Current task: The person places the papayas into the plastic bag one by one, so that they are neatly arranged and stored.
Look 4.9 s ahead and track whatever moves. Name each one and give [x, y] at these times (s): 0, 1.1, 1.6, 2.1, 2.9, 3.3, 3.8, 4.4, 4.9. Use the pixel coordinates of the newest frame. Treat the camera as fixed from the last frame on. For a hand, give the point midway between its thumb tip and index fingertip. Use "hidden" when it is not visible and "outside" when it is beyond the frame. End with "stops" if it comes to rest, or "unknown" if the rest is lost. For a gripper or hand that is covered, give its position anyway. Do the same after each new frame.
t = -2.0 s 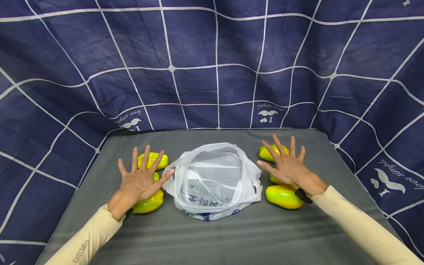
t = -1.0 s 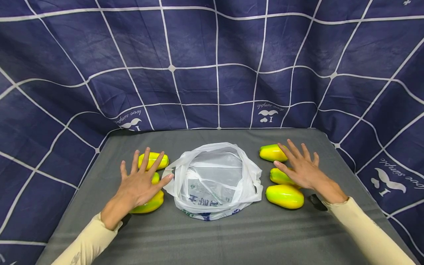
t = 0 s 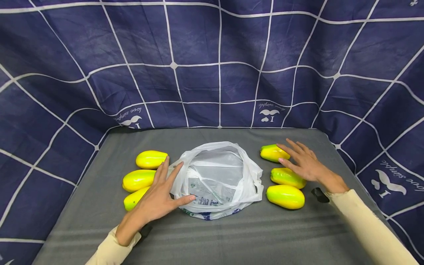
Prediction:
yellow-green papaya: [276, 153] [276, 152] [275, 152] [274, 152] [260, 149] [249, 154] [234, 163] [212, 179] [203, 187]
right hand: [279, 153] [275, 153] [276, 153] [274, 152] [261, 149] [249, 154] [233, 163] [210, 179] [201, 187]

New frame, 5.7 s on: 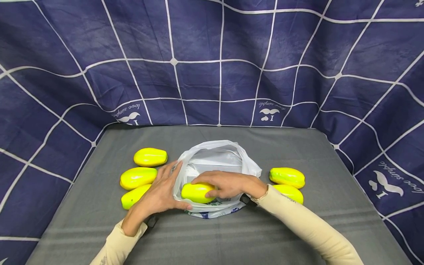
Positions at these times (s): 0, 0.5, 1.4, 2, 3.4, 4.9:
right hand: [195, 193] [194, 195] [191, 197] [192, 194] [228, 169] [280, 169]

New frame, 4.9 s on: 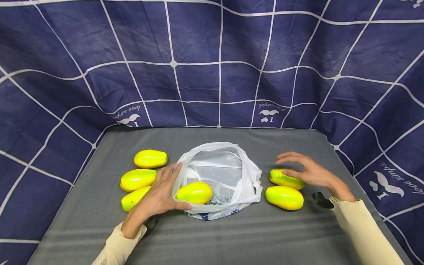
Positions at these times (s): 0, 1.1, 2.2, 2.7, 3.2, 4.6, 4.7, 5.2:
right hand: [280, 170] [285, 176] [284, 178] [284, 177] [284, 173] [279, 174] [279, 173] [277, 171]

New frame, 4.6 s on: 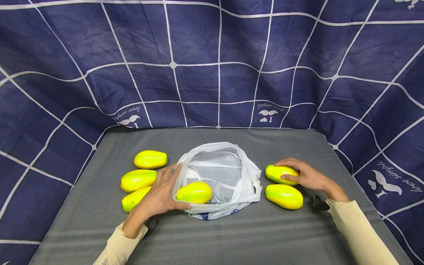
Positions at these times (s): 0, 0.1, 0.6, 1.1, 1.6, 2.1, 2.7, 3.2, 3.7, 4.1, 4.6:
yellow-green papaya: [282, 174] [282, 174] [280, 172] [276, 169] [273, 166] [263, 165] [242, 167] [225, 170] [211, 172] [204, 175] [197, 178]
right hand: [278, 173] [278, 172] [276, 170] [273, 168] [268, 165] [258, 164] [236, 168] [218, 171] [205, 173] [197, 175] [191, 178]

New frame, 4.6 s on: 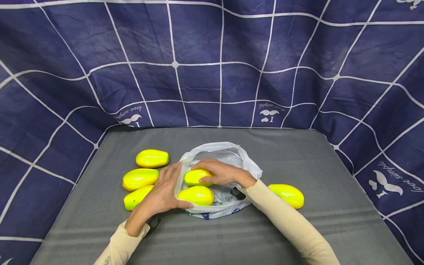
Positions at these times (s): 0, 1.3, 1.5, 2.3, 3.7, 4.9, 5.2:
right hand: [192, 177] [190, 175] [190, 175] [200, 169] [270, 179] [277, 195] [277, 196]

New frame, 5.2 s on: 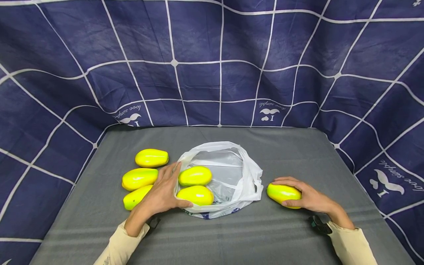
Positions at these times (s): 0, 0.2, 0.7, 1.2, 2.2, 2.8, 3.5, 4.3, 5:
yellow-green papaya: [284, 195] [284, 194] [283, 191] [279, 184] [254, 170] [233, 166] [214, 160] [202, 158] [200, 160]
right hand: [278, 196] [278, 196] [277, 193] [272, 184] [247, 172] [225, 167] [205, 160] [195, 158] [197, 157]

